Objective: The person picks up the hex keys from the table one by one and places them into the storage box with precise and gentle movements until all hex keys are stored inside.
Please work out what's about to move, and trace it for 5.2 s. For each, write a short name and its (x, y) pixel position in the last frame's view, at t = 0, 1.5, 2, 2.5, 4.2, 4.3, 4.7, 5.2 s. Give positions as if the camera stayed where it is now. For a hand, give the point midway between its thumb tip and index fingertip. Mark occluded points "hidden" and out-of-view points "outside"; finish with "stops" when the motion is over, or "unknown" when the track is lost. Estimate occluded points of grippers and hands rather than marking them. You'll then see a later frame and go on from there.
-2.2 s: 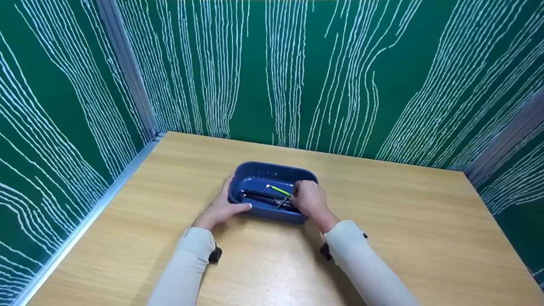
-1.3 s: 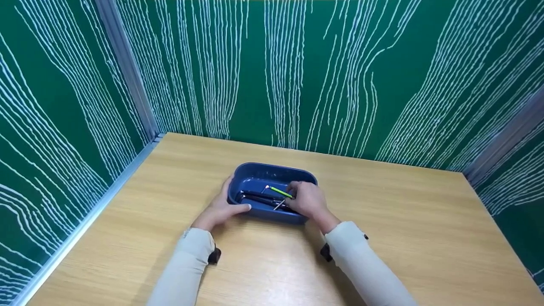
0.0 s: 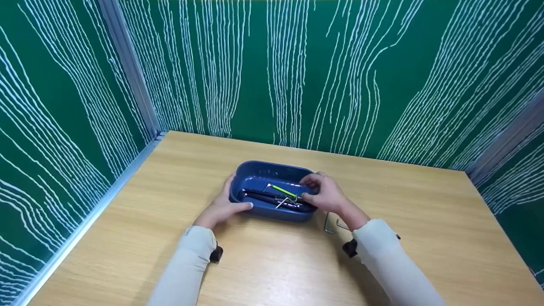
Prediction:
silver hex key: (326, 224) (327, 226) (324, 225) (322, 223) hidden (328, 200) (328, 197) (327, 193)
right hand: (312, 188) (336, 220) stops

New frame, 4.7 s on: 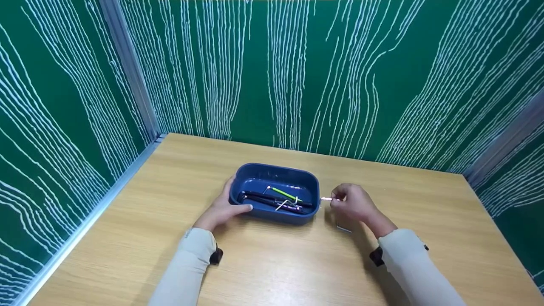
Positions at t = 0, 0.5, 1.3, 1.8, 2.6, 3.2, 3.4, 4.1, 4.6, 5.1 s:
silver hex key: (327, 199) (327, 195) (310, 187) (297, 186) (284, 192) (284, 198) stops
right hand: (343, 199) (342, 196) (325, 187) (312, 187) (301, 191) (301, 196) stops

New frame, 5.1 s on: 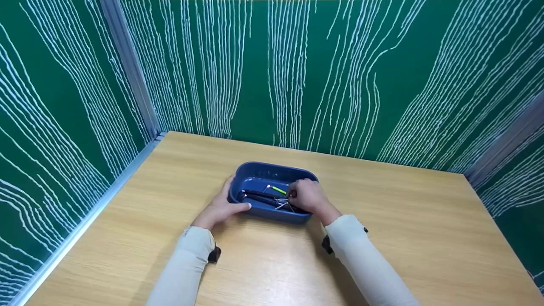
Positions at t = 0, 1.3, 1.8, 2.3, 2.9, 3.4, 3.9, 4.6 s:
right hand: (300, 195) (295, 191) (301, 193) (317, 189) (332, 197) (346, 210) (350, 223) (352, 229)

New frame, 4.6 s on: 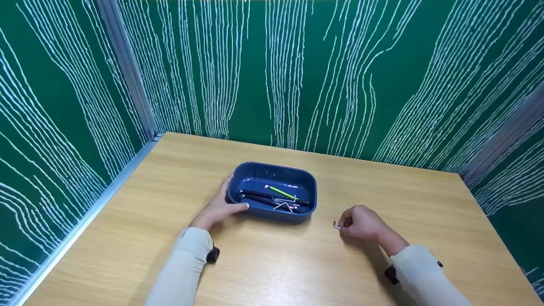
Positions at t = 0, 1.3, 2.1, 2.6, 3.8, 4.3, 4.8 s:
silver hex key: (338, 227) (333, 200) (324, 191) (311, 191) (286, 194) (281, 199) (281, 201)
right hand: (350, 228) (345, 201) (337, 192) (324, 191) (300, 195) stops

